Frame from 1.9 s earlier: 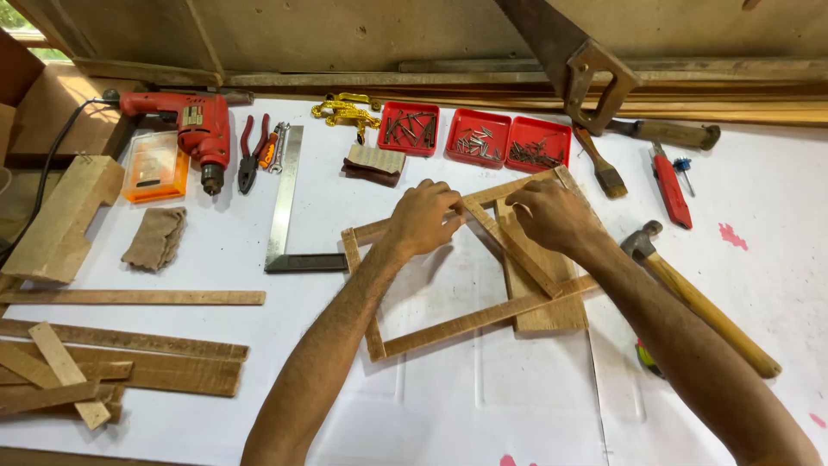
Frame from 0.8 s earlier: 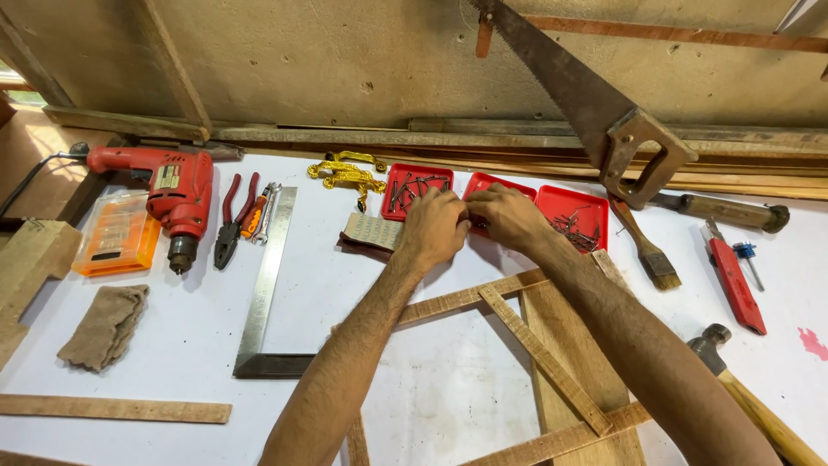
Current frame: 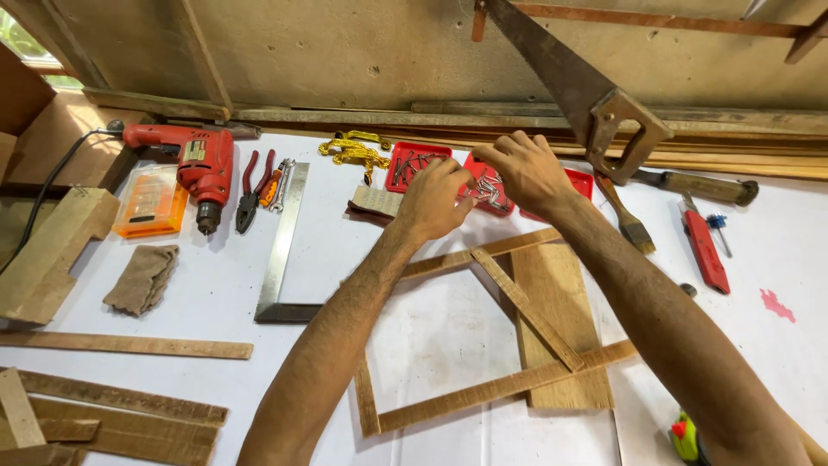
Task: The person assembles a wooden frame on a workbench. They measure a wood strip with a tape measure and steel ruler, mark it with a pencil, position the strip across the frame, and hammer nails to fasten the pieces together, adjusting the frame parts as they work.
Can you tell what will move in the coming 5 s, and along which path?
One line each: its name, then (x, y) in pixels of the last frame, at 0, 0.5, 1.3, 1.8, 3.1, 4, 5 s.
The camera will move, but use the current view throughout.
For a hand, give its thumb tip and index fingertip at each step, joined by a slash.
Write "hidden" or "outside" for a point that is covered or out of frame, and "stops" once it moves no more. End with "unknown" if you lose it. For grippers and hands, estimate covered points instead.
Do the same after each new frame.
red pencil: hidden (614, 283) (622, 377) (626, 379) (621, 366) (598, 337) (595, 341)
short wooden cross strip: (527, 309) (546, 318) (541, 302) (534, 294) (530, 294) (500, 293) (495, 290)
left hand: (474, 202)/(469, 189) (560, 339)/(562, 329) (560, 338)/(560, 332) (561, 339)/(559, 326) (548, 338)/(572, 326) (545, 379)/(547, 360) (540, 381)/(539, 368)
right hand: (498, 167)/(478, 153) (604, 301)/(598, 302) (613, 379)/(610, 366) (613, 374)/(610, 365) (643, 359)/(624, 355) (579, 346)/(578, 343) (575, 351)/(576, 347)

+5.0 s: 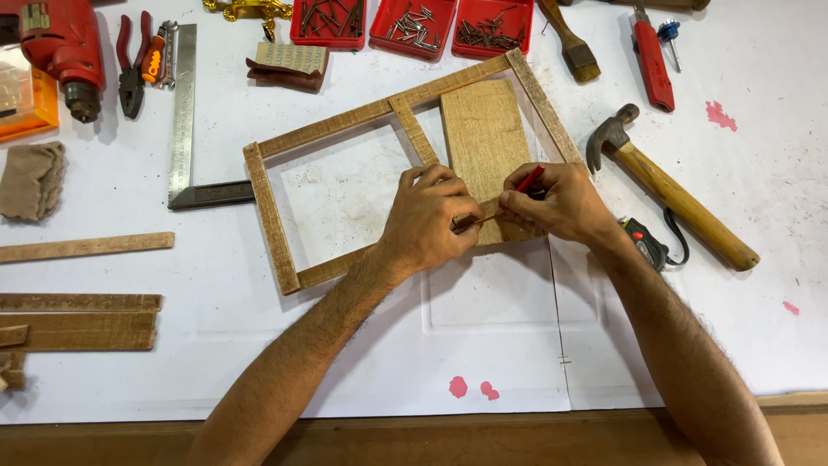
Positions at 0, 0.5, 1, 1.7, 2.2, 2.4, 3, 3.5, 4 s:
red pencil: (525, 183) (527, 170) (308, 191) (192, 159) hidden hidden hidden (528, 188) (531, 186)
steel try square with black handle: (181, 142) (181, 142) (154, 142) (179, 104) (136, 130) (117, 126) (435, 233) (492, 254) (504, 267)
left hand: (473, 232)/(472, 220) (471, 230)/(474, 205) (236, 199)/(229, 186) (188, 197)/(173, 203) (148, 191)/(152, 177) (115, 187)/(122, 174) (345, 188)/(329, 148) (454, 189)/(445, 171) (467, 204)/(458, 172)
right hand: (505, 196)/(508, 193) (507, 180)/(508, 183) (292, 204)/(284, 196) (225, 160)/(193, 163) (135, 115)/(121, 115) (107, 124)/(94, 111) (378, 184)/(392, 169) (505, 202)/(502, 186) (512, 206)/(507, 188)

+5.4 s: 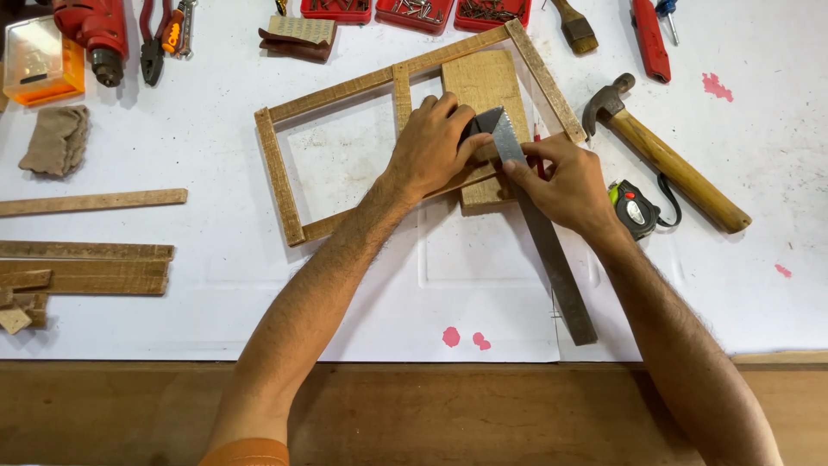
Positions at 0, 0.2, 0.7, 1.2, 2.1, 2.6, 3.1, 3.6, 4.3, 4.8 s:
red pencil: (538, 150) (558, 150) (543, 166) (560, 172) (557, 107) (565, 107) (566, 109) (569, 114) (567, 118) (584, 111)
steel try square with black handle: (534, 207) (551, 187) (518, 178) (527, 234) (525, 231) (524, 232) (529, 231) (527, 234) (529, 235) (531, 239)
left hand: (492, 139)/(468, 117) (514, 119)/(495, 92) (503, 145)/(512, 115) (502, 156)/(524, 126) (507, 151)/(521, 127) (508, 150)/(520, 128) (511, 149)/(519, 129) (509, 153)/(517, 132) (507, 156)/(515, 135) (509, 160)/(516, 148)
right hand: (510, 169)/(517, 152) (529, 152)/(530, 147) (514, 187)/(524, 176) (536, 183)/(539, 168) (543, 142)/(537, 121) (556, 139)/(547, 121) (558, 135)/(549, 119) (560, 140)/(551, 121) (561, 141)/(549, 124) (562, 142)/(568, 95)

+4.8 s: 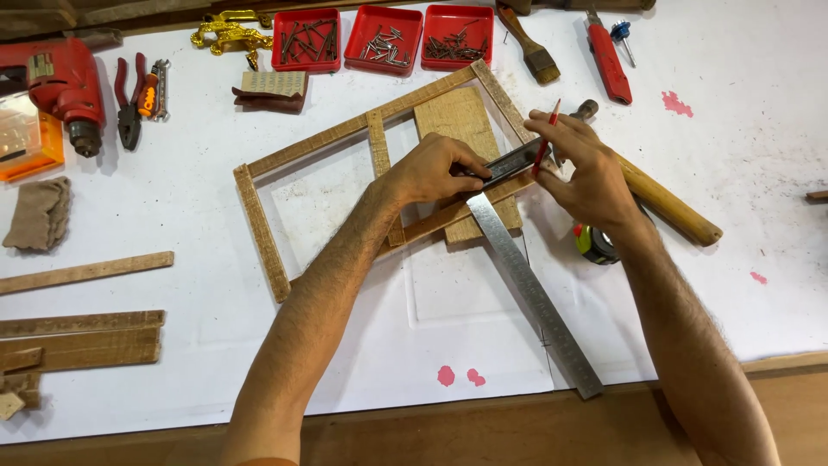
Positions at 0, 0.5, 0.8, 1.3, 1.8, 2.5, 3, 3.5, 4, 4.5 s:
red pencil: (546, 138) (486, 210) (475, 233) (470, 239) (558, 154) (560, 154) (539, 171) (485, 221) (480, 245) (479, 245)
steel try square with black handle: (514, 263) (514, 279) (491, 183) (495, 186) (508, 268) (508, 268) (508, 267) (523, 300) (481, 212) (478, 209)
right hand: (529, 168)/(528, 125) (473, 214)/(475, 202) (460, 230)/(464, 218) (453, 233)/(458, 221) (535, 174)/(535, 155) (539, 172)/(539, 158) (523, 190)/(528, 159) (472, 225)/(474, 208) (465, 237)/(468, 221) (468, 235)/(470, 221)

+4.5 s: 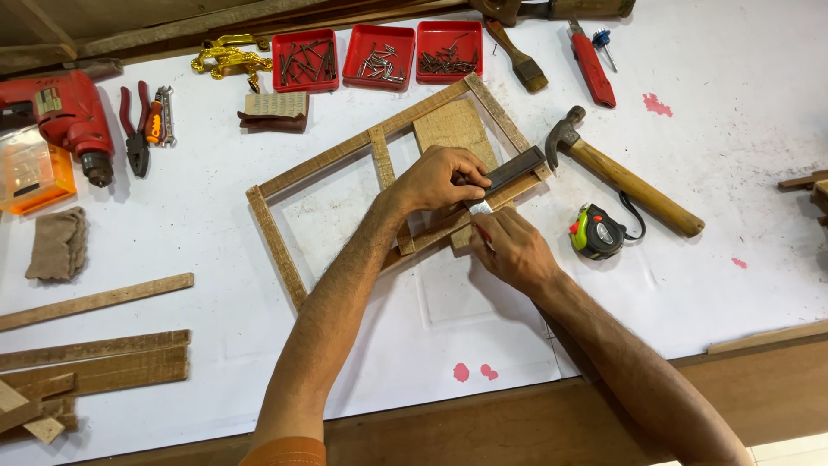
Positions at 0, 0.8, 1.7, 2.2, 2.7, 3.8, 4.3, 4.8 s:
red pencil: (488, 242) (484, 238) (554, 155) (309, 167) hidden (199, 183) (219, 201) (243, 182)
steel try square with black handle: (483, 208) (478, 206) (444, 235) (303, 283) (202, 193) (179, 144) (197, 161) (213, 150)
left hand: (484, 197)/(486, 186) (480, 196)/(484, 184) (455, 160)/(454, 136) (297, 212)/(299, 185) (184, 236)/(182, 234) (142, 218)/(141, 192) (216, 225)/(194, 208) (237, 230)/(206, 205)
right hand: (476, 233)/(477, 219) (473, 230)/(474, 216) (538, 166)/(533, 157) (320, 215)/(308, 175) (216, 152)/(230, 130) (212, 195)/(197, 188) (229, 223)/(217, 213) (254, 204)/(249, 195)

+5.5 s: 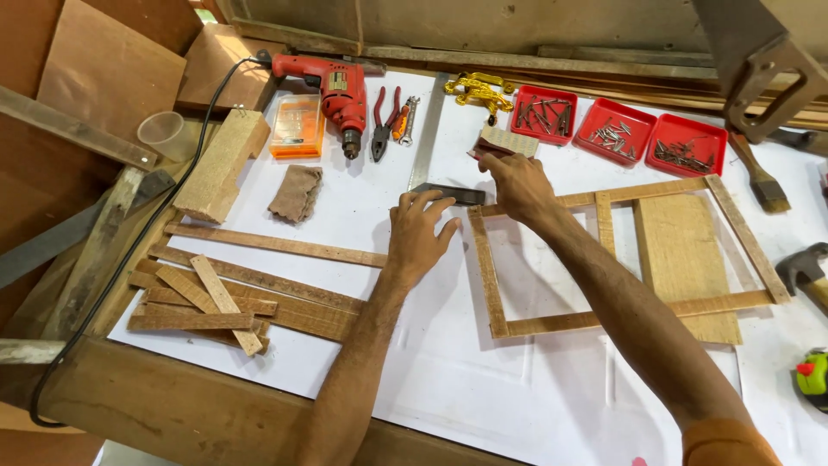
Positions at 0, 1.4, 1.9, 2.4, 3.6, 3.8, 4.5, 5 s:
red pencil: (479, 154) (503, 168) stops
short wooden cross strip: (608, 239) (627, 243) (651, 231) (650, 231) (650, 230) (656, 228) (654, 252) (654, 252)
rectangular wooden frame: (621, 256) (621, 249) (634, 241) (631, 242) (627, 241) (635, 242) (613, 245) (613, 245)
left hand: (459, 225)/(451, 203) (659, 327)/(641, 278) (685, 306)/(679, 278) (686, 302)/(681, 289) (686, 303)/(684, 285) (700, 294)/(693, 282) (712, 191)/(701, 181) (703, 139)/(696, 132)
right hand: (496, 173)/(483, 165) (724, 311)/(718, 293) (702, 314)/(703, 293) (701, 310)/(707, 294) (707, 311)/(712, 291) (724, 312)/(722, 295) (758, 182)/(755, 174) (724, 130)/(720, 125)

